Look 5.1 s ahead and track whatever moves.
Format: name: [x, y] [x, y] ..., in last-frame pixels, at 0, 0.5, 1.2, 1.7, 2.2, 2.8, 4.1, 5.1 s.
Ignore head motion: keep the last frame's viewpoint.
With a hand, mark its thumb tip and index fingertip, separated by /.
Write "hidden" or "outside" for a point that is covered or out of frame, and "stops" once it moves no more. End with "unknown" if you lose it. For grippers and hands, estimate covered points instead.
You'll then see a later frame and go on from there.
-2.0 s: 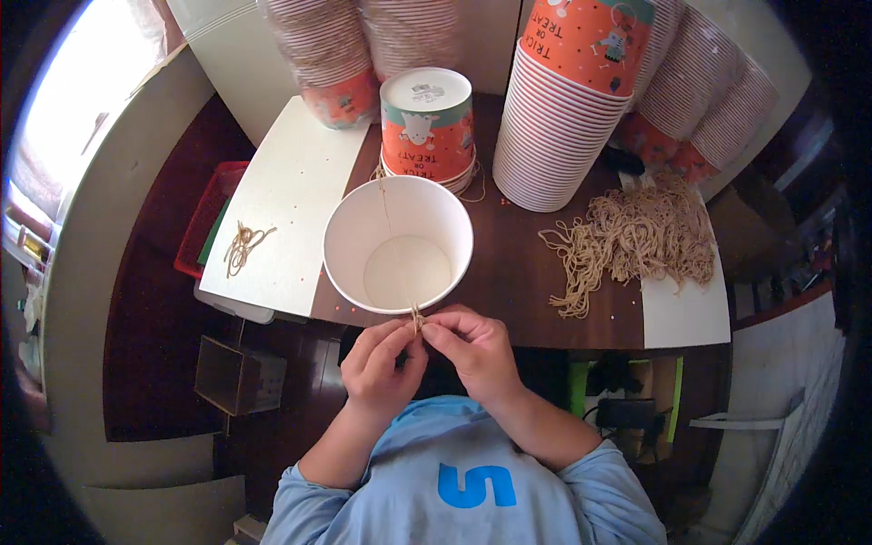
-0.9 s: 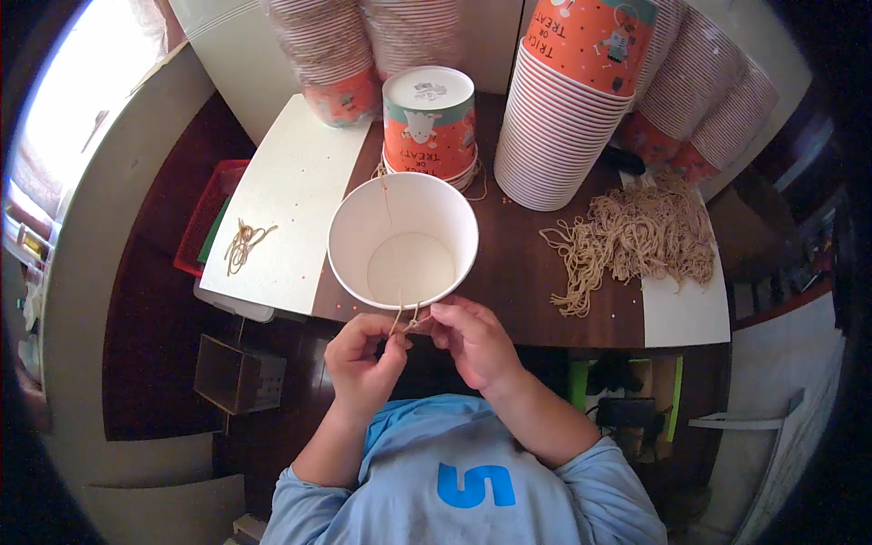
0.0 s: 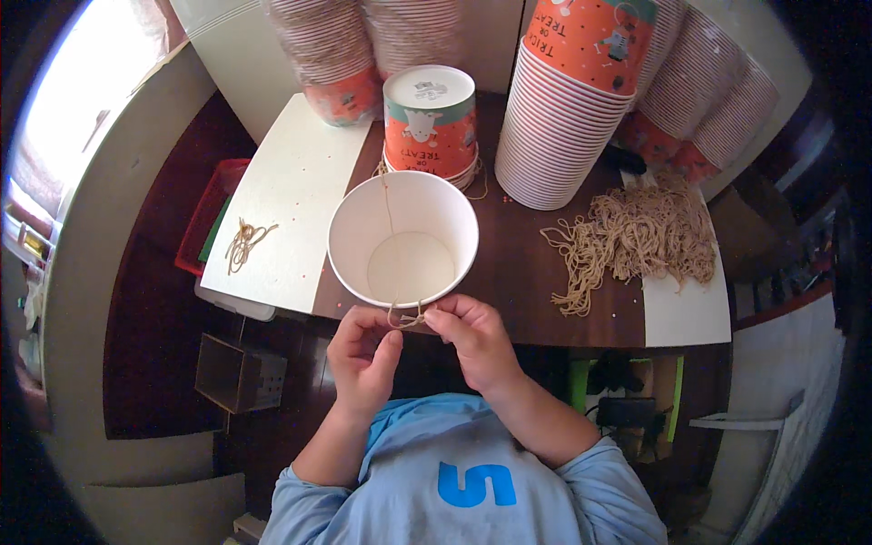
tan twine string: [407, 319] [416, 316] [415, 315] [416, 317] [424, 315] [426, 316] [421, 316] [430, 318]
left hand: [400, 332]/[393, 323] [410, 335]/[410, 309] [404, 331]/[409, 320] [395, 330]/[400, 317] [401, 330]/[408, 316] [397, 331]/[405, 317] [398, 330]/[406, 317] [403, 329]/[408, 324]
right hand: [430, 313]/[420, 313] [430, 316]/[422, 315] [431, 315]/[424, 316] [433, 314]/[428, 320] [436, 313]/[431, 318] [445, 324]/[450, 305] [441, 324]/[440, 317] [450, 326]/[450, 310]

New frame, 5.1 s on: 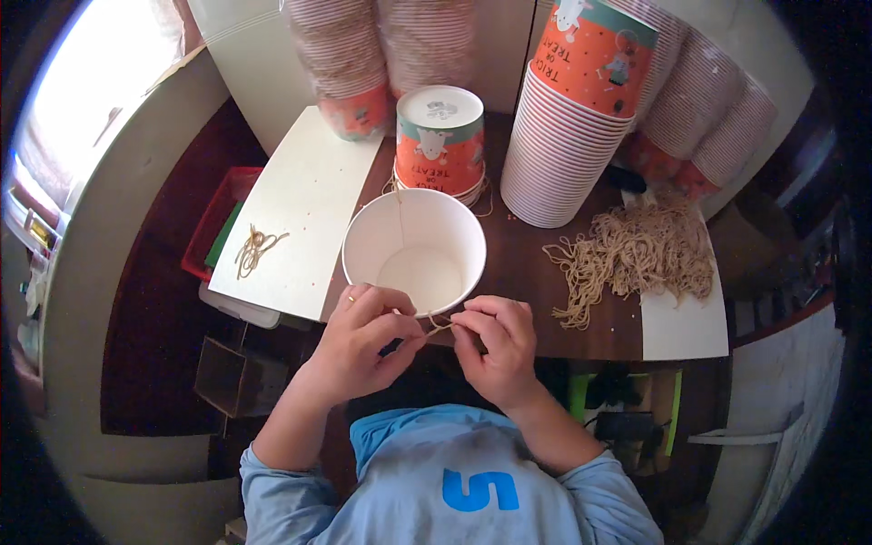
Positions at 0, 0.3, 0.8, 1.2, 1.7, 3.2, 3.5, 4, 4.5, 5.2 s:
orange Halloween paper bucket: [414, 253] [421, 253] [420, 259] [415, 261] [384, 207] [438, 139] stops
orange Halloween paper bucket: [591, 57] [591, 57] [591, 57] [591, 57] [591, 57] [591, 57] [590, 54] [589, 52] outside outside
tan twine string: [436, 327] [423, 326] [404, 298] [403, 338] [429, 287] hidden hidden hidden hidden hidden
left hand: [411, 335]/[416, 331] [416, 345]/[411, 342] [382, 324]/[383, 326] [381, 356]/[380, 350] [343, 284]/[352, 240] [428, 242]/[401, 203] [456, 268]/[439, 229] [459, 268]/[445, 238] [457, 268]/[443, 239] [572, 88]/[547, 64]
right hand: [455, 334]/[456, 318] [432, 347]/[431, 334] [439, 331]/[440, 320] [468, 241]/[484, 202] [482, 265]/[472, 206] [574, 62]/[602, 31] [608, 3]/outside [602, 24]/[612, 12] outside outside

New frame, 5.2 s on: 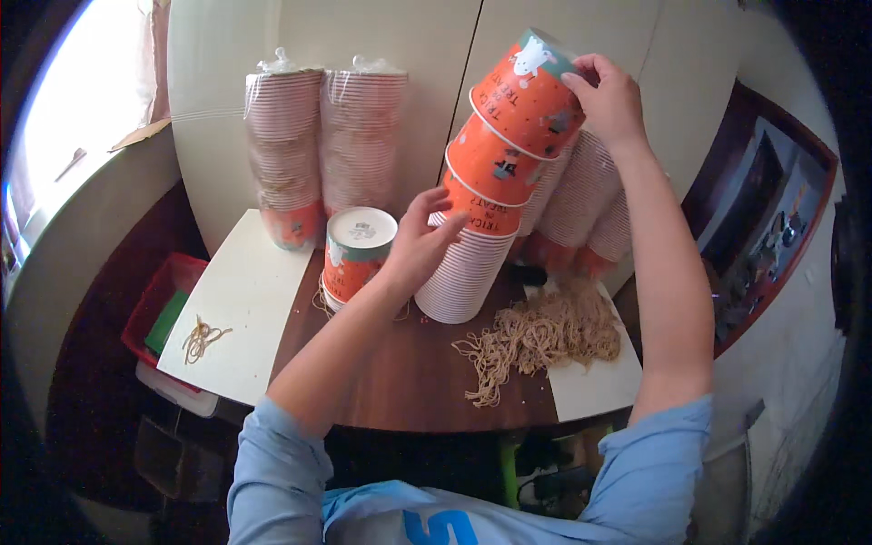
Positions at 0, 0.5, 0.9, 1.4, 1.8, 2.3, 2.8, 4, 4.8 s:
orange Halloween paper bucket: [533, 95] [500, 255] [382, 367] [388, 358] stops
tan twine string: hidden hidden hidden [460, 344] [458, 344] [521, 293] [526, 277] [481, 289] [498, 359]
left hand: [464, 212]/[448, 191] [389, 286]/[399, 279] [326, 371]/[337, 336] [333, 368]/[318, 336] [416, 453]/[425, 441] [413, 450]/[421, 439] [479, 308]/[476, 296] [434, 237]/[443, 242] [512, 368]/[518, 368]
right hand: [567, 74]/[575, 64] [595, 268]/[594, 260] [480, 345]/[484, 345] [464, 349]/[471, 346] [467, 355]/[472, 347] [537, 271]/[529, 275] [557, 241]/[544, 239] [531, 317]/[531, 316] [557, 384]/[563, 292]

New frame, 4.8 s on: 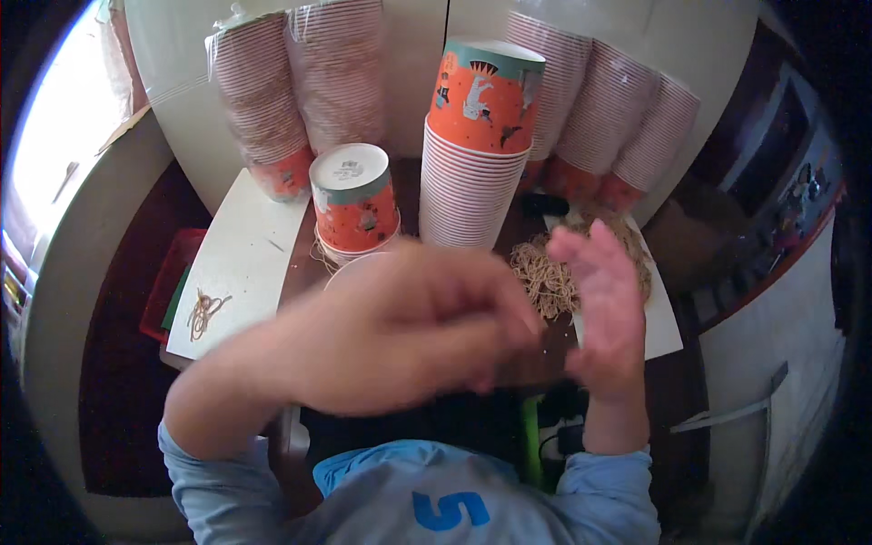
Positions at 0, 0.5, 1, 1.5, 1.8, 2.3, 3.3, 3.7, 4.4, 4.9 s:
orange Halloween paper bucket: [354, 270] [354, 270] [354, 270] [354, 270] [354, 270] [354, 270] [354, 270] [354, 270] [354, 270] [374, 317]
tan twine string: [507, 314] [518, 389] [453, 408] [451, 476] [417, 431] [403, 414] [408, 419] [404, 425] [402, 413] [460, 361]
left hand: [511, 344]/[520, 342] [392, 434]/[413, 435] [445, 465]/[473, 445] [407, 458]/[428, 473] [413, 430]/[426, 453] [381, 402]/[416, 420] [400, 428]/[406, 423] [387, 442]/[394, 421] [378, 426]/[388, 416] [346, 281]/[352, 268]
right hand: [573, 359]/[584, 233] [550, 403]/[544, 407] [468, 431]/[467, 442] [490, 475]/[466, 433] [403, 454]/[381, 396] [412, 415]/[411, 405] [420, 424]/[417, 415] [411, 424]/[410, 420] [409, 415]/[409, 413] [435, 299]/[437, 296]

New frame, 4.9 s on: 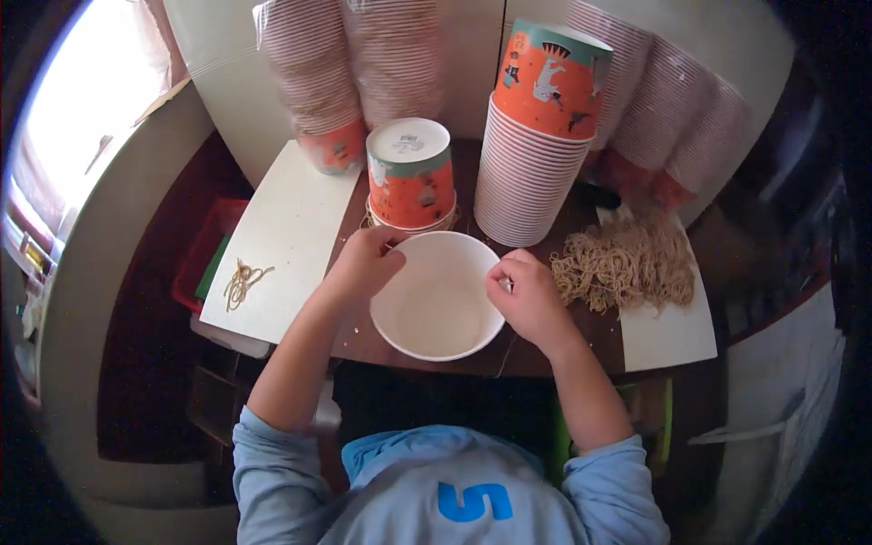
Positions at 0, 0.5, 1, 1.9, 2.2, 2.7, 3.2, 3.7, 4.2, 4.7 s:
orange Halloween paper bucket: [437, 296] [438, 313] [451, 315] [474, 307] [474, 307] [476, 307] [476, 306] [473, 262] [479, 264] [470, 269]
tan twine string: [510, 347] [502, 363] [411, 273] [423, 279] [422, 278] [424, 278] [423, 276] [512, 343] [440, 339] [442, 345]
left hand: [399, 257]/[405, 244] [409, 259]/[409, 259] [410, 273]/[406, 266] [410, 281]/[416, 278] [407, 282]/[416, 278] [410, 282]/[418, 279] [410, 281]/[421, 275] [425, 305]/[426, 301] [408, 366]/[416, 374] [442, 375]/[439, 370]
right hand: [491, 282]/[493, 279] [494, 293]/[498, 291] [498, 282]/[503, 280] [436, 282]/[438, 285] [432, 277]/[436, 282] [435, 275]/[438, 280] [430, 276]/[434, 282] [440, 289]/[441, 290] [441, 386]/[437, 374] [442, 366]/[447, 359]

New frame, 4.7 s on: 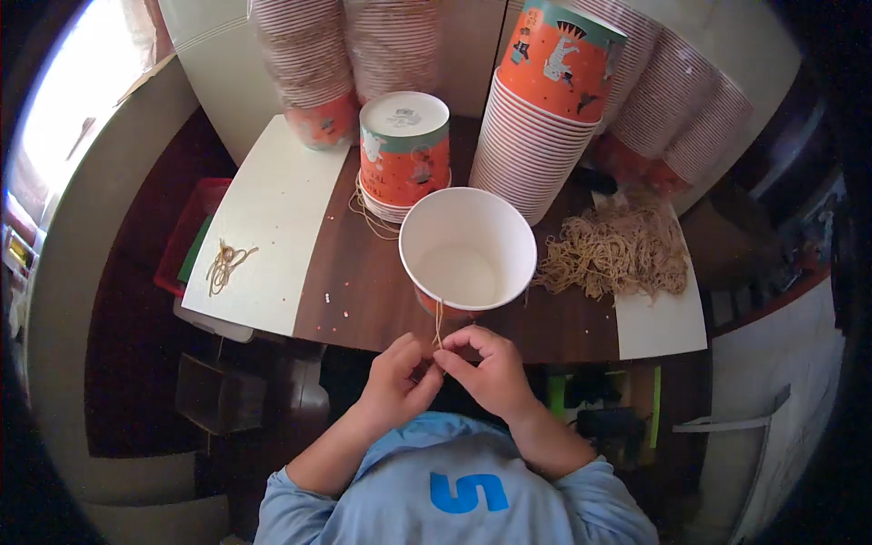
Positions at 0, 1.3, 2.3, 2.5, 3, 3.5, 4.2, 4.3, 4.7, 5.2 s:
orange Halloween paper bucket: [467, 252] [396, 250] [393, 253] [392, 253] [391, 255] [387, 256] [397, 251] [397, 252] [389, 279] [382, 290]
tan twine string: [439, 331] [418, 317] [415, 320] [414, 321] [411, 322] [409, 320] [416, 341] [418, 345] [421, 362] [431, 379]
left hand: [439, 363]/[436, 359] [412, 325]/[417, 325] [412, 340]/[412, 324] [414, 341]/[409, 330] [399, 338]/[397, 329] [399, 335]/[396, 326] [399, 367]/[402, 362] [405, 371]/[407, 366] [407, 380]/[412, 378] [422, 388]/[428, 388]
right hand: [439, 353]/[444, 346] [430, 325]/[417, 315] [430, 324]/[417, 324] [431, 322]/[418, 320] [433, 312]/[427, 308] [424, 329]/[421, 315] [433, 340]/[429, 320] [429, 345]/[422, 330] [427, 349]/[426, 336] [417, 375]/[419, 357]

